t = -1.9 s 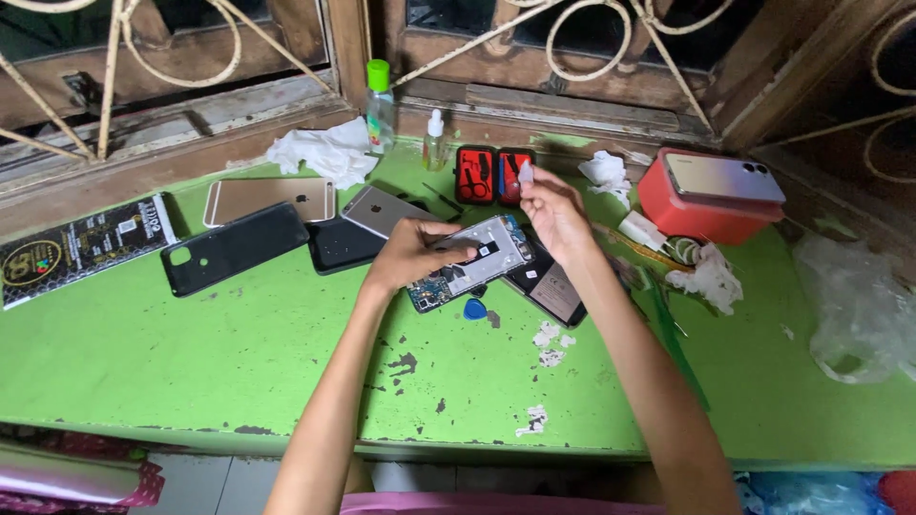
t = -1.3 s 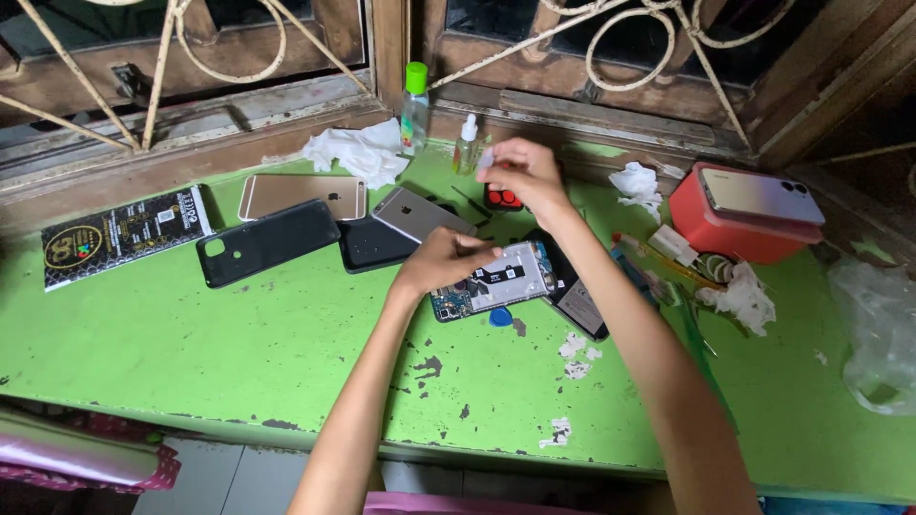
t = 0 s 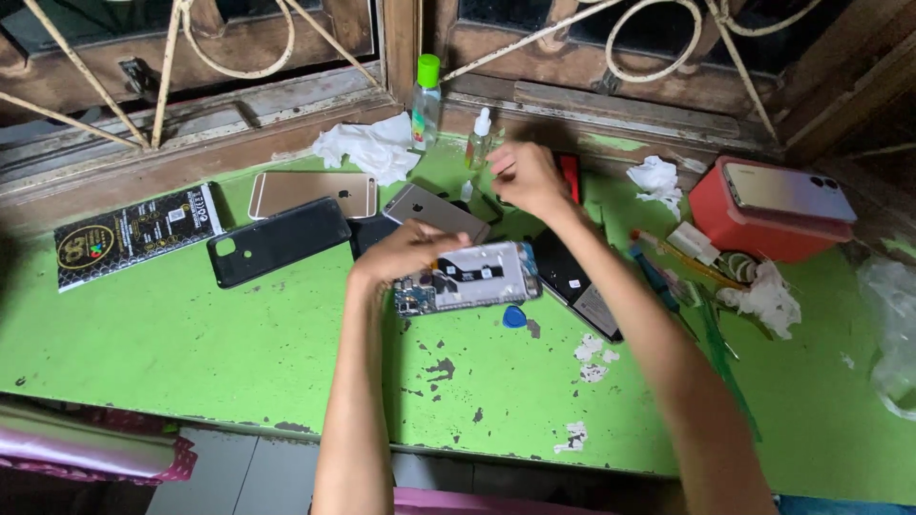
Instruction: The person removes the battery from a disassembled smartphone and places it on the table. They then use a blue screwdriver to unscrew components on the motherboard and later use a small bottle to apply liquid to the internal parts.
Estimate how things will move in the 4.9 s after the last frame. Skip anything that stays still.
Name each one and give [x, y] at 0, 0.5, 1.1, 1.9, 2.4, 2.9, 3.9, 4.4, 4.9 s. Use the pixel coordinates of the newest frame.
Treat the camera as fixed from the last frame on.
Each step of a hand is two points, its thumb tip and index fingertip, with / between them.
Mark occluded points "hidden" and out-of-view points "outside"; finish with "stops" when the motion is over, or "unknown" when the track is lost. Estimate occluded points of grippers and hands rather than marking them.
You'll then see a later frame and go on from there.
disassembled smartphone: [468, 279] [440, 255] [469, 288] [480, 294] stops
left hand: [465, 244]/[466, 255] [426, 205]/[429, 222] [470, 240]/[468, 254] [482, 251]/[482, 260] stops
right hand: [492, 186]/[485, 162] [535, 233]/[530, 225] [515, 236]/[511, 231] [473, 180]/[464, 174] [467, 183]/[456, 184] [460, 184]/[455, 177] [443, 181]/[450, 163] [446, 177]/[452, 161] [452, 183]/[456, 177]

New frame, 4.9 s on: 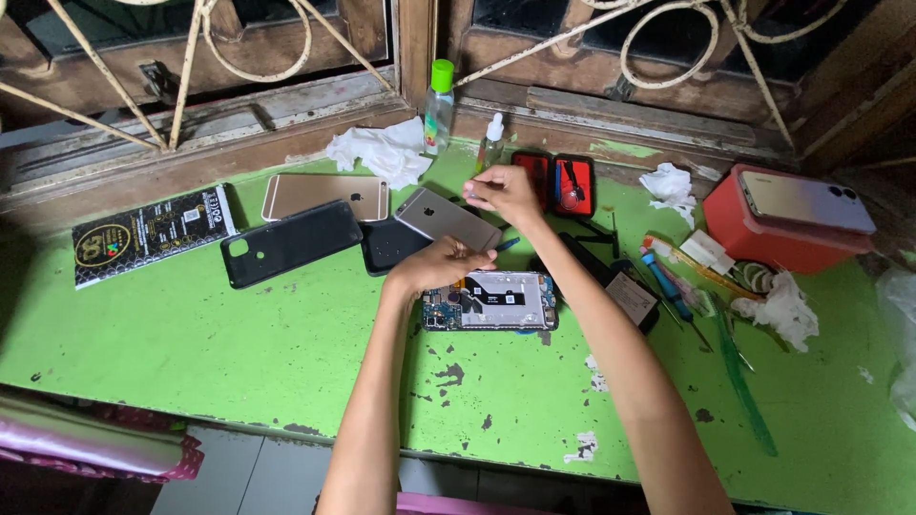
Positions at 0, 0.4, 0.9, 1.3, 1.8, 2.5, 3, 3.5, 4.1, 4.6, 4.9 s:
disassembled smartphone: [490, 300] [489, 302] [488, 302] [489, 302] [487, 302] [475, 313] [471, 318] stops
left hand: [495, 256]/[494, 266] [496, 259]/[493, 266] [493, 257]/[490, 267] [495, 257]/[492, 266] [493, 259]/[493, 265] [481, 256]/[478, 274] stops
right hand: [464, 187]/[468, 182] [464, 185]/[462, 178] [462, 193]/[472, 189] [471, 178]/[468, 172] [465, 184]/[468, 179] [465, 181]/[469, 180] [461, 184]/[474, 177] [463, 188]/[472, 183] [466, 186]/[472, 179] [467, 177]/[475, 162] [470, 181]/[471, 174]

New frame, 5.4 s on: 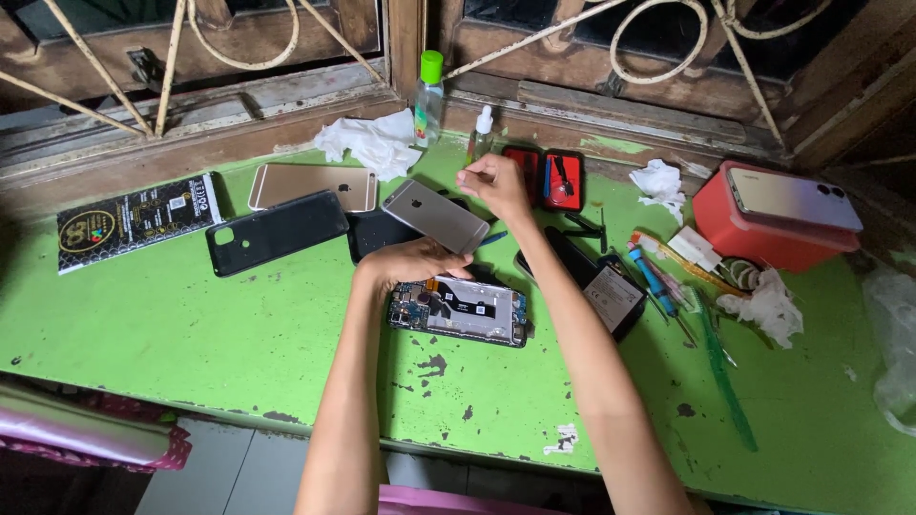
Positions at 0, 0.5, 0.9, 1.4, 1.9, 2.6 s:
disassembled smartphone: [458, 310] [461, 310] [460, 312] [475, 317] [485, 311] [484, 299]
silver-gray iPhone: [435, 217] [435, 217] [432, 215] [428, 206] [385, 212] [379, 215]
left hand: [479, 252]/[471, 274] [478, 259]/[471, 276] [482, 257]/[472, 276] [494, 268]/[481, 287] [496, 268]/[480, 254] [486, 263]/[480, 256]
right hand: [458, 176]/[463, 171] [456, 169]/[472, 147] [446, 232]/[436, 197] [421, 222]/[429, 184] [377, 238]/[394, 193] [361, 235]/[395, 203]

